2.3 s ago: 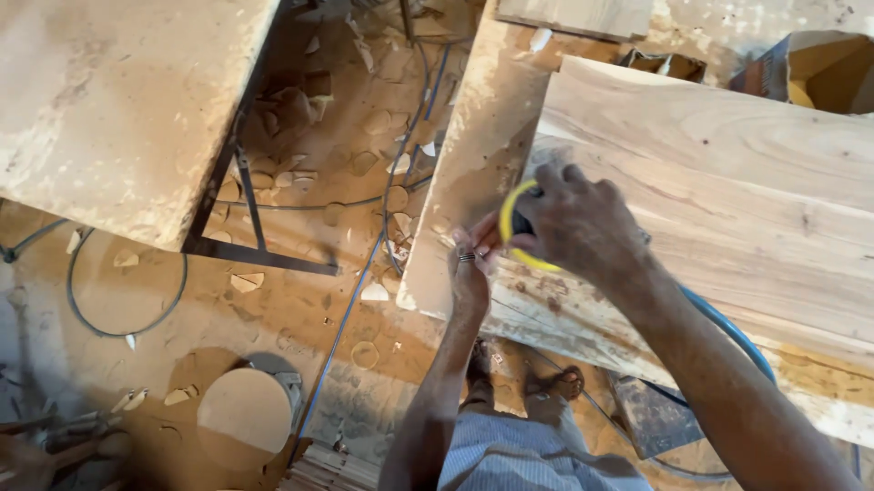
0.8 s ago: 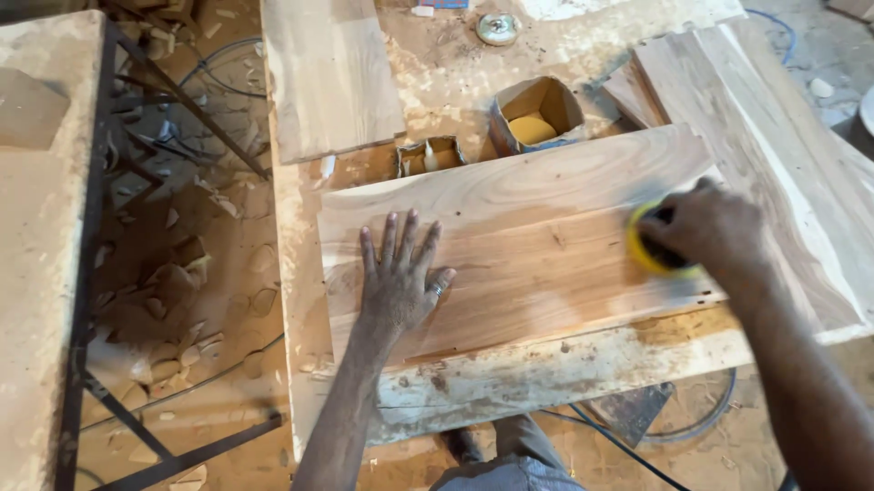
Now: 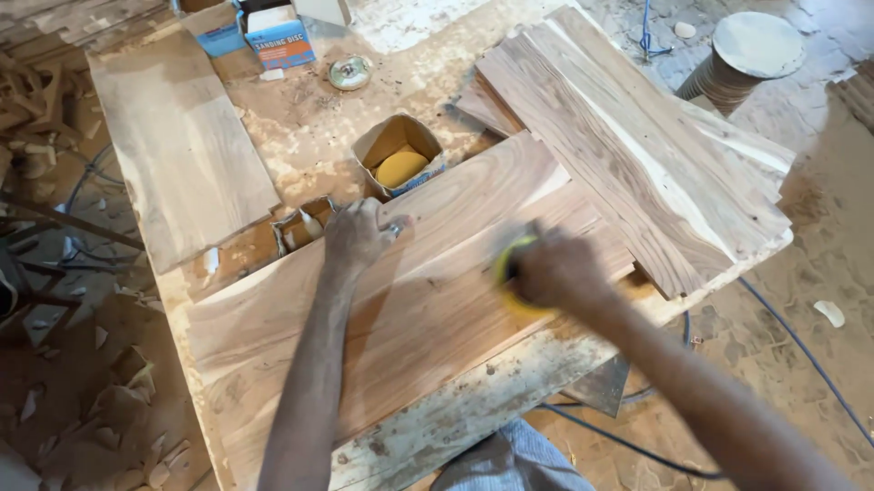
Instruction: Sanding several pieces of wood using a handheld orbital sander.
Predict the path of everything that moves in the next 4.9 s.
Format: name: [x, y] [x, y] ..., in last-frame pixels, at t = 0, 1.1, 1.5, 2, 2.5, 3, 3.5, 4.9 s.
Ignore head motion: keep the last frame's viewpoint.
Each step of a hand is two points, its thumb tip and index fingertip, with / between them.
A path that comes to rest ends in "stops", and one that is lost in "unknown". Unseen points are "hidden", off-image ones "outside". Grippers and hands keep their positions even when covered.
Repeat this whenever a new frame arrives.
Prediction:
black orbital sander with yellow pad: [527, 273] [587, 260] [611, 254] [525, 144] [537, 170] [448, 176] [340, 223] [304, 267]
light wooden panel with dark seams: [410, 300] [438, 376] [400, 291] stops
left hand: [406, 222]/[378, 222] [497, 398]/[495, 392] [455, 381]/[397, 324] [282, 332]/[219, 324] [284, 326]/[222, 319] [282, 322]/[221, 316] [276, 316]/[223, 311] [289, 210]/[309, 210]

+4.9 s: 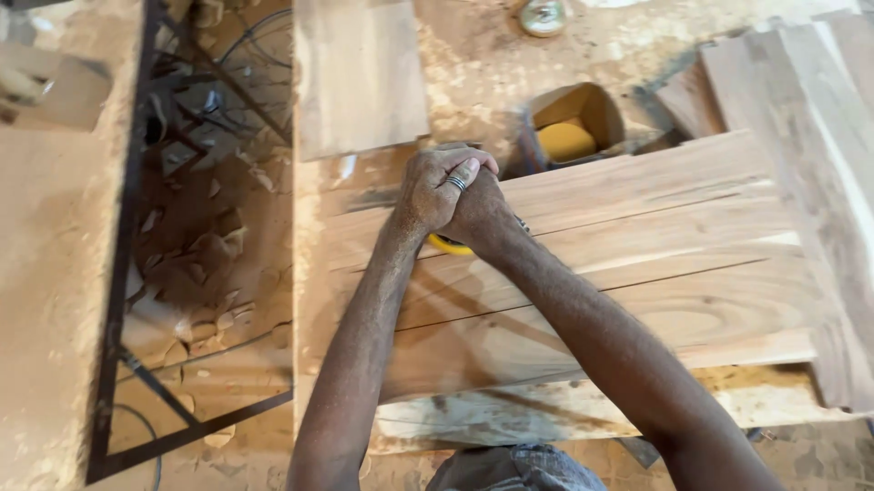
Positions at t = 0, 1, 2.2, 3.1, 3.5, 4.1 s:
black orbital sander with yellow pad: [457, 222] [698, 170] [521, 224] [399, 243] [403, 232] [496, 221]
left hand: [475, 160]/[492, 166] [758, 103]/[762, 119] [557, 156]/[557, 162] [406, 179]/[413, 182] [399, 166]/[413, 170] [513, 153]/[528, 157]
right hand: [446, 205]/[459, 171] [639, 164]/[654, 145] [494, 223]/[508, 212] [404, 228]/[420, 218] [375, 224]/[390, 213] [459, 205]/[472, 189]

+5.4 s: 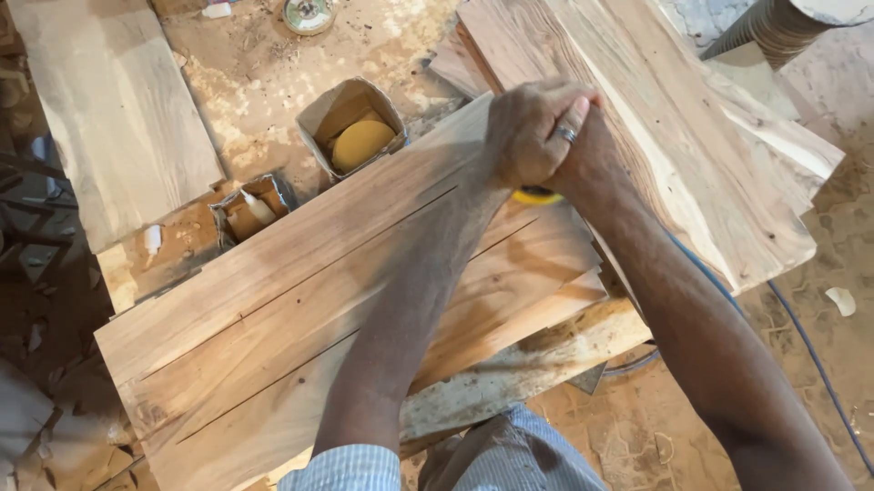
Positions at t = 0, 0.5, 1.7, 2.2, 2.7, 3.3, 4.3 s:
black orbital sander with yellow pad: [539, 175] [503, 159] [433, 183] [412, 193] [376, 229] [335, 222] [307, 233]
left hand: [575, 97]/[592, 95] [531, 78]/[544, 75] [441, 123]/[455, 110] [413, 156]/[425, 133] [364, 193]/[379, 172] [317, 200]/[338, 173] [245, 247]/[271, 207]
right hand: [504, 175]/[509, 170] [577, 200]/[572, 196] [429, 190]/[432, 186] [415, 212]/[407, 204] [396, 234]/[384, 217] [357, 256]/[346, 240] [360, 235]/[349, 234]

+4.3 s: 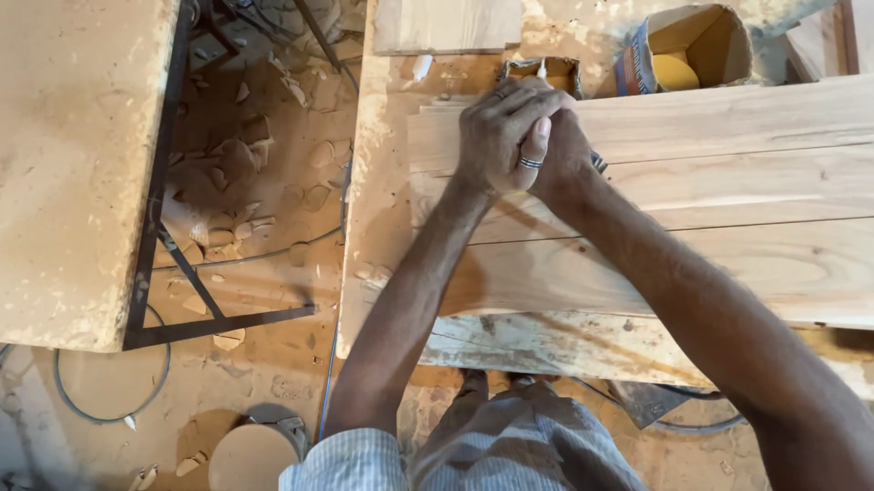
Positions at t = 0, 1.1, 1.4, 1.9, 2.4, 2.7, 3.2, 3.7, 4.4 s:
black orbital sander with yellow pad: [526, 157] [455, 153] [439, 186] [457, 186] [453, 185] [420, 269] [658, 194] [867, 203] [866, 225]
left hand: [545, 132]/[563, 110] [448, 126]/[474, 104] [428, 169]/[451, 143] [425, 172]/[446, 145] [437, 150]/[460, 128] [423, 249]/[441, 218] [479, 259]/[442, 202] [490, 257]/[454, 200] [492, 248]/[455, 197]
right hand: [532, 186]/[528, 181] [457, 165]/[437, 154] [453, 171]/[435, 159] [447, 179]/[438, 181] [425, 202]/[417, 179] [398, 251]/[394, 218] [643, 169]/[655, 162] outside outside

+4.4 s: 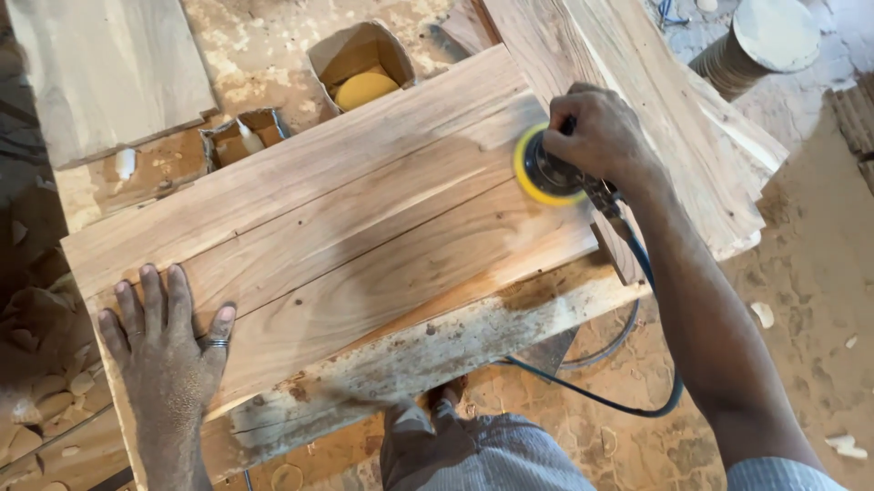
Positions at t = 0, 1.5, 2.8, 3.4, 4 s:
black orbital sander with yellow pad: [554, 164] [434, 241] [315, 261] [267, 250] [227, 291]
left hand: [232, 310]/[174, 272] [235, 308]/[181, 271] [185, 367]/[192, 357] [174, 363]/[173, 344] [196, 290]/[221, 258]
right hand: [549, 140]/[559, 138] [425, 209]/[435, 207] [306, 240]/[313, 234] [249, 235]/[258, 229] [192, 259]/[197, 241]

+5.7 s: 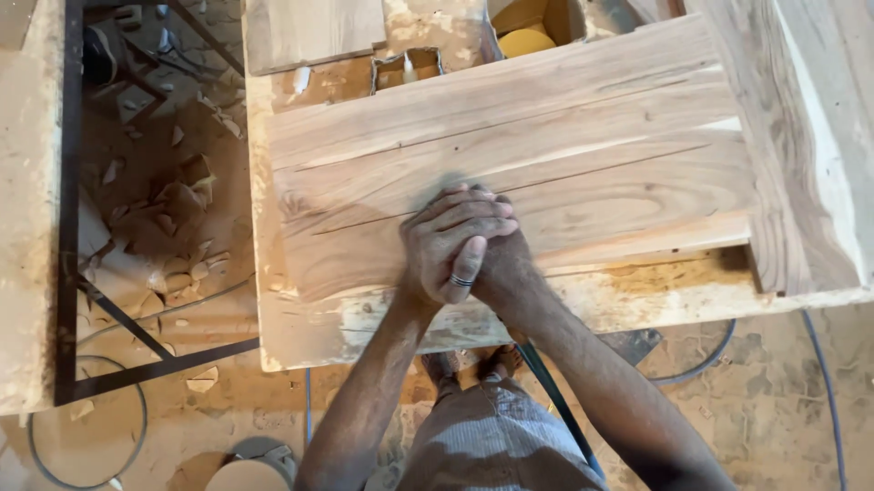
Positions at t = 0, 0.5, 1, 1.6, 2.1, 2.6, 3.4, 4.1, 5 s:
black orbital sander with yellow pad: [471, 252] [626, 221] [750, 199] [651, 188] [364, 243] [501, 140] [546, 237] [571, 262] outside
light wooden panel with dark seams: [508, 164] [508, 164] [508, 164] [508, 164] [508, 164] [508, 164] [543, 190] [612, 166] [632, 422]
left hand: [481, 233]/[506, 221] [694, 193]/[711, 185] [837, 153]/[837, 164] [722, 129]/[725, 130] [323, 230]/[348, 209] [420, 197]/[382, 152] [510, 117]/[472, 106] [592, 114]/[520, 75] [610, 384]/[541, 364]
right hand: [560, 267]/[556, 246] [696, 273]/[688, 255] [788, 164]/[771, 150] [616, 180]/[614, 166] [321, 256]/[320, 250] [491, 102]/[494, 92] [552, 206]/[558, 201] [570, 291]/[594, 266] outside

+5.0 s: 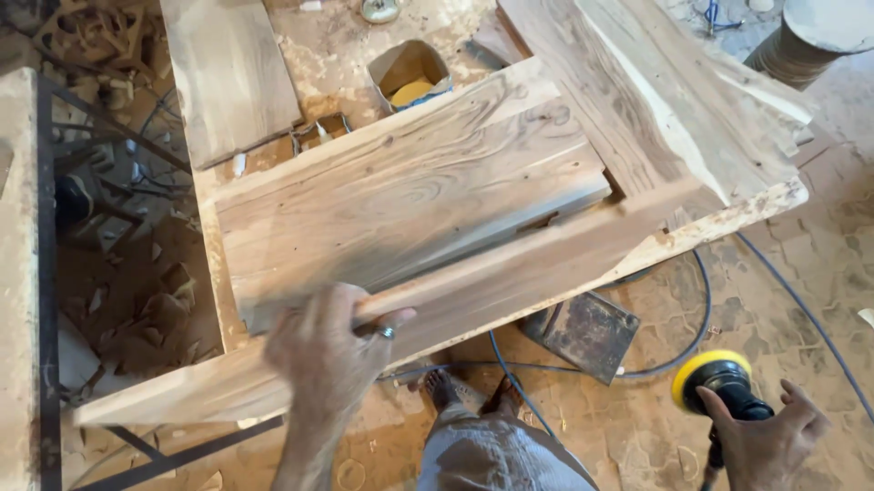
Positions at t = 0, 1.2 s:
black orbital sander with yellow pad: [718, 389] [595, 191]
light wooden panel with dark seams: [403, 316] [378, 276]
left hand: [407, 302]/[356, 302] [498, 242]/[475, 233]
right hand: [707, 392]/[784, 394] [586, 168]/[621, 148]

